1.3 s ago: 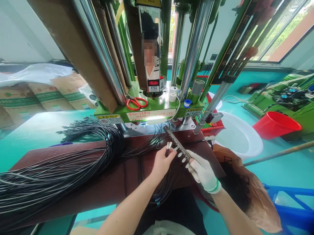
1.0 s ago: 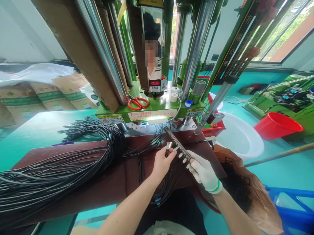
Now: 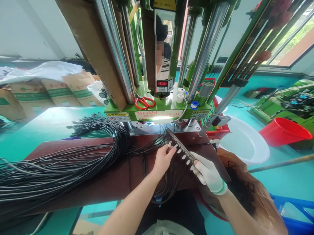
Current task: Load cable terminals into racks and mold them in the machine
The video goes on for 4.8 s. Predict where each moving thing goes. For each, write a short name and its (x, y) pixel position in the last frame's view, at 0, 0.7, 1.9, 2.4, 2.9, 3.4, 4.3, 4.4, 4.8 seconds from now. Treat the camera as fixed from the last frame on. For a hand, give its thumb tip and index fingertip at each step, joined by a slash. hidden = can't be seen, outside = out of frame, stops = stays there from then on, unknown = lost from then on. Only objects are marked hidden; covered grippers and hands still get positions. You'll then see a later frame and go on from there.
metal terminal rack bar: (182, 147) (181, 149) (170, 155) (176, 155) stops
small bunch of black cables with molded ends: (157, 143) (157, 143) (157, 143) (157, 143) (157, 143) (157, 143) (162, 136) stops
left hand: (176, 147)/(173, 153) (171, 145)/(170, 155) (153, 159)/(151, 164) (156, 152)/(156, 154) (157, 151)/(156, 153) (161, 133)/(160, 135) (164, 136)/(162, 138) stops
right hand: (194, 159)/(189, 153) (194, 161)/(189, 153) (188, 157)/(185, 157) (207, 144)/(205, 144) (211, 143)/(209, 144) (198, 145)/(193, 140) stops

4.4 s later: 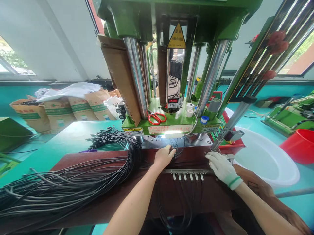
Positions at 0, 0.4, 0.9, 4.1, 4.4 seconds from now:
small bunch of black cables with molded ends: (174, 151) (174, 152) (174, 151) (179, 145) (179, 154)
left hand: (174, 150)/(172, 152) (174, 150)/(172, 152) (174, 150)/(172, 152) (180, 134)/(187, 136) (184, 146)/(187, 149)

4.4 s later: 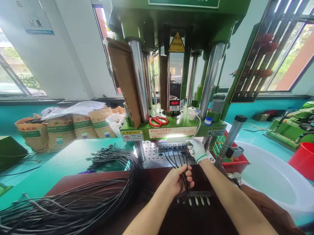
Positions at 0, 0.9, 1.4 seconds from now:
metal terminal rack bar: (174, 145) (190, 162) (190, 165)
small bunch of black cables with molded ends: (182, 174) (86, 160) (118, 160)
left hand: (186, 164)/(189, 167) (88, 150)/(88, 154) (111, 150)/(111, 163)
right hand: (190, 139)/(189, 141) (205, 159)/(205, 158) (214, 180)/(204, 174)

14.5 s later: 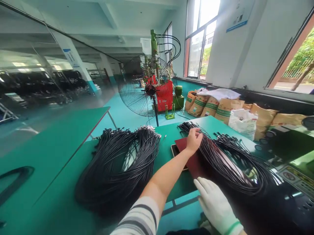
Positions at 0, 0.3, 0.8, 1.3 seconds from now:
left hand: (201, 135)/(200, 131) (169, 175)/(165, 169) (147, 167)/(150, 169) (135, 136)/(131, 136)

